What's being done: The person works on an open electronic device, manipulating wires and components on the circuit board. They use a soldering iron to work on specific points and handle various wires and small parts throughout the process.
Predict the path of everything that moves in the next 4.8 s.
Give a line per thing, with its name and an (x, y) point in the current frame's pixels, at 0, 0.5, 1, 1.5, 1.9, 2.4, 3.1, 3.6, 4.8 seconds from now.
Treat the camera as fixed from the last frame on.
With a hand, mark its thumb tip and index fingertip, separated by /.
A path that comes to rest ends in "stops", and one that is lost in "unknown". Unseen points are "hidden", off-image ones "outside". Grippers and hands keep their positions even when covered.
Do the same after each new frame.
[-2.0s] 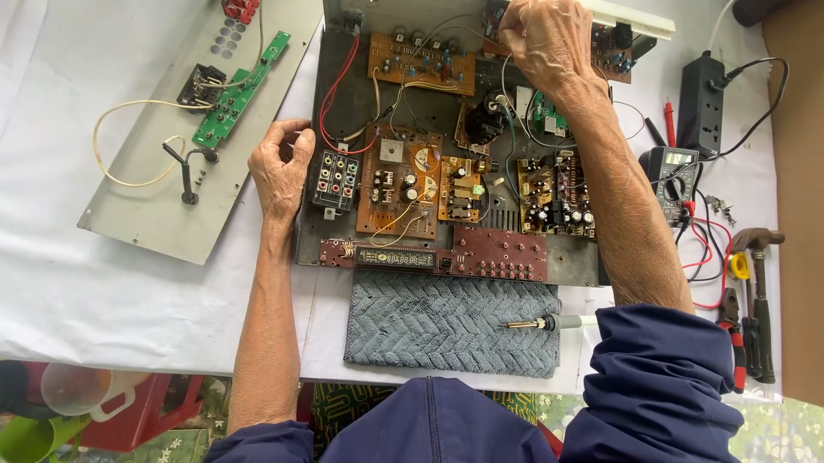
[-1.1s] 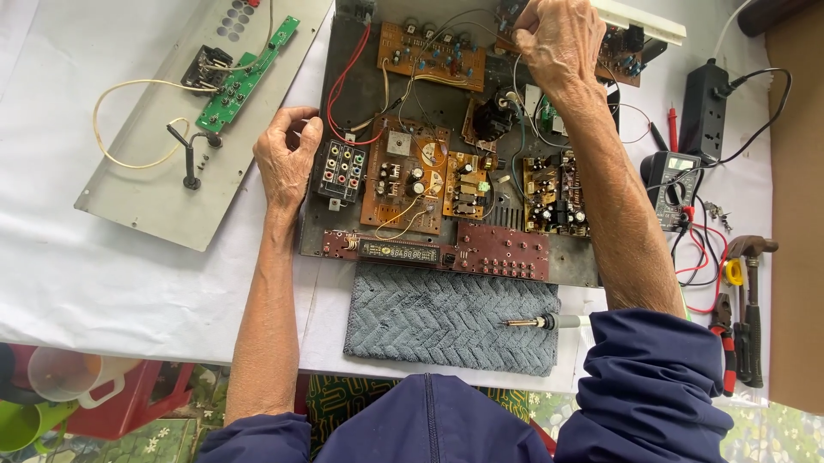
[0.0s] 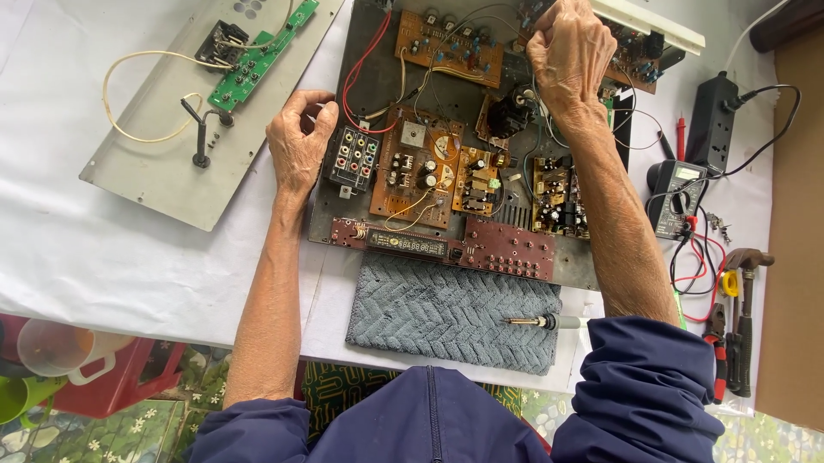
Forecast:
right hand: (548, 38)/(543, 35) (547, 25)/(546, 31) (545, 31)/(547, 31) (547, 35)/(548, 31) (565, 19)/(553, 18) (606, 83)/(605, 84) (713, 427)/(717, 430) (570, 457)/(569, 462) (649, 130)/(649, 133)

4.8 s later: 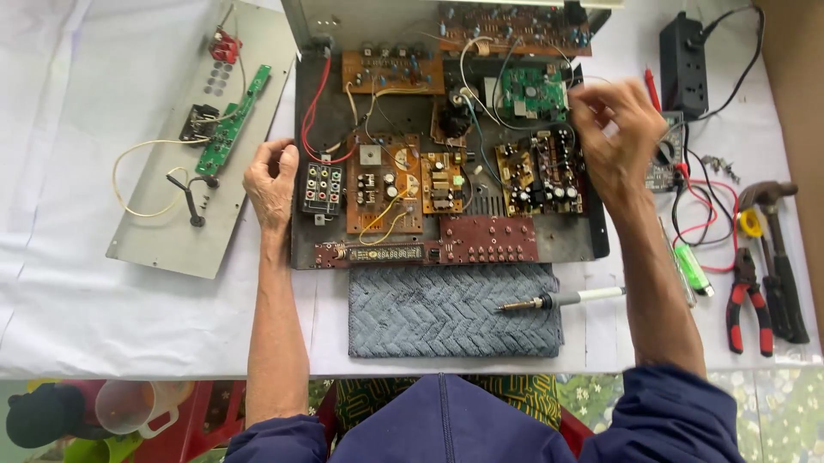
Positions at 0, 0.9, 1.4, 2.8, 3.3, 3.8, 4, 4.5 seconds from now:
right hand: (575, 93)/(575, 96) (470, 28)/(464, 33) (465, 24)/(468, 31) (467, 31)/(468, 32) (467, 31)/(468, 32) (460, 38)/(463, 36) (503, 46)/(500, 48) (564, 245)/(564, 242)

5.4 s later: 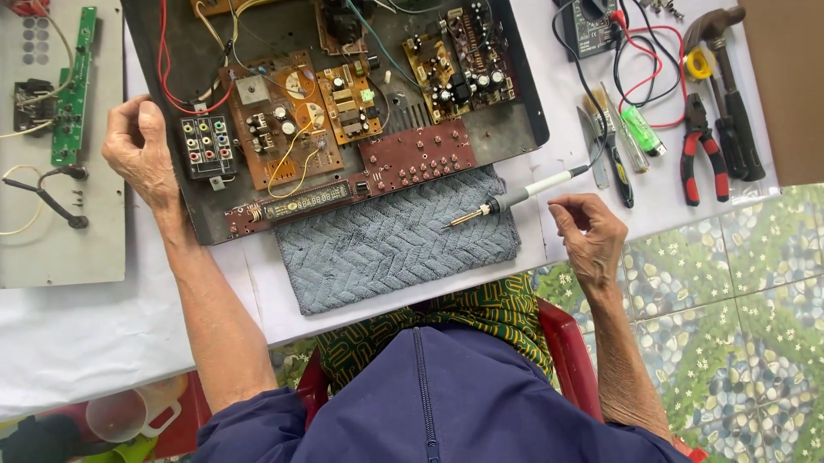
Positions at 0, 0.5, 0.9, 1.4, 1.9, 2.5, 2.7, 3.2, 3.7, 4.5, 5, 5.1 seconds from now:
right hand: (554, 205)/(554, 204) (552, 196)/(549, 204) (552, 200)/(550, 207) (562, 188)/(565, 178) (542, 191)/(545, 178) (566, 190)/(548, 187) (554, 184)/(538, 182) (544, 193)/(538, 182) (547, 198)/(541, 178) (548, 195)/(543, 181) stops

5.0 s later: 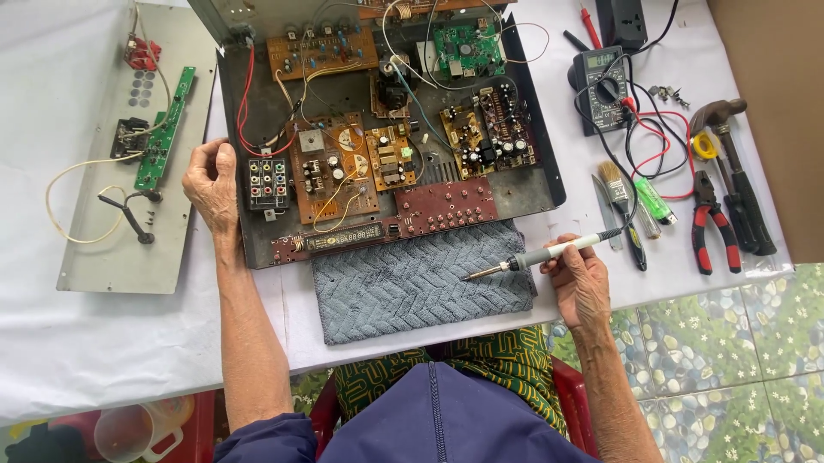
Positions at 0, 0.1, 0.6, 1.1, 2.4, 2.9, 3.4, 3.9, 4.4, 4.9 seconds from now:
soldering iron with grey and white handle: (530, 258) (530, 258) (530, 258) (530, 258) (530, 258) (522, 255) (524, 256) (522, 257) (542, 248) (622, 208)
right hand: (566, 246)/(559, 239) (567, 246)/(560, 240) (565, 247)/(560, 239) (562, 246)/(559, 238) (555, 239)/(553, 237) (547, 248)/(542, 259) (541, 254)/(543, 242) (542, 256)/(537, 242) (550, 247)/(554, 237) (610, 218)/(619, 219)

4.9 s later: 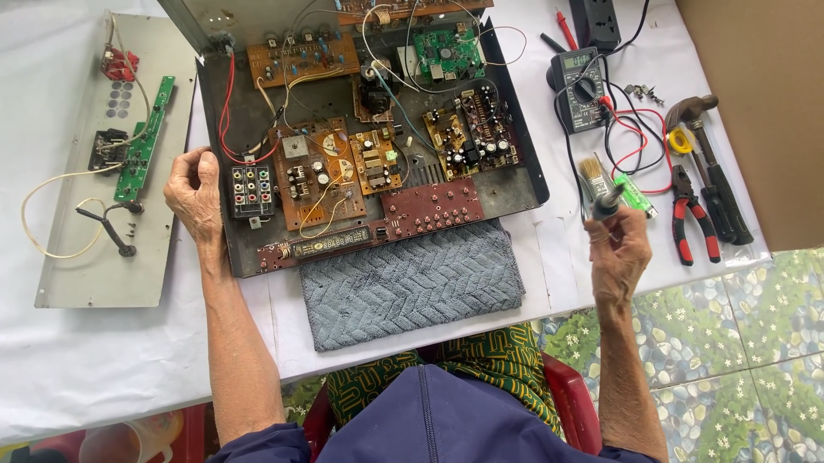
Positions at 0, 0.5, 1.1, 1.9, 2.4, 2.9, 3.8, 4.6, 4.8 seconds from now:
soldering iron with grey and white handle: (606, 203) (684, 141) (720, 73) (669, 37) (651, 24) (619, 18) (621, 8) (623, 3) (610, 2)
right hand: (595, 213)/(604, 214) (652, 156)/(658, 157) (695, 83)/(708, 88) (791, 2)/(790, 4) (661, 36)/(674, 33) (633, 35)/(634, 28) (641, 37)/(632, 4) (633, 37)/outside (616, 38)/(607, 17)

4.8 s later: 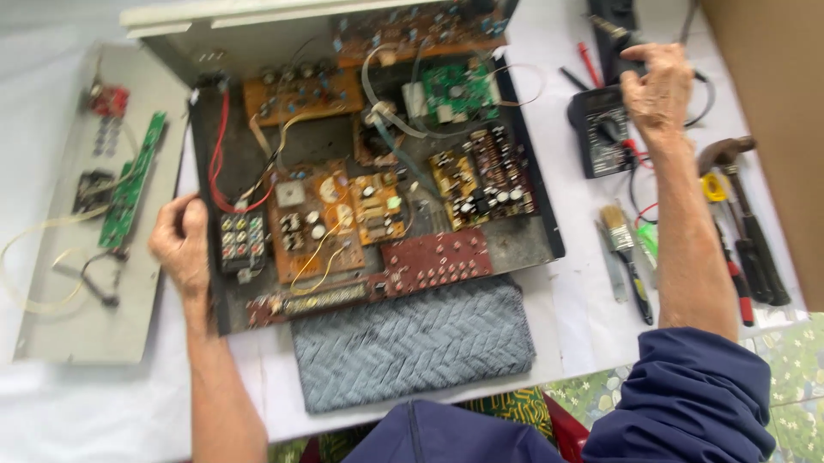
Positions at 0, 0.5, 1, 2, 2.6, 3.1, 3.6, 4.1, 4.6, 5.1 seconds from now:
soldering iron with grey and white handle: (627, 44) (535, 95) stops
short thin wire with white connector: (411, 199) (411, 199) (400, 203) (331, 178) (332, 188) stops
right hand: (633, 74)/(623, 51) (491, 168)/(487, 168) (392, 203)/(393, 204) (321, 183)/(315, 184) (325, 193)/(327, 190) (326, 194)/(329, 191) (332, 191)/(332, 188) (334, 190)/(327, 187) (335, 191)/(331, 187) (328, 187)/(325, 185)

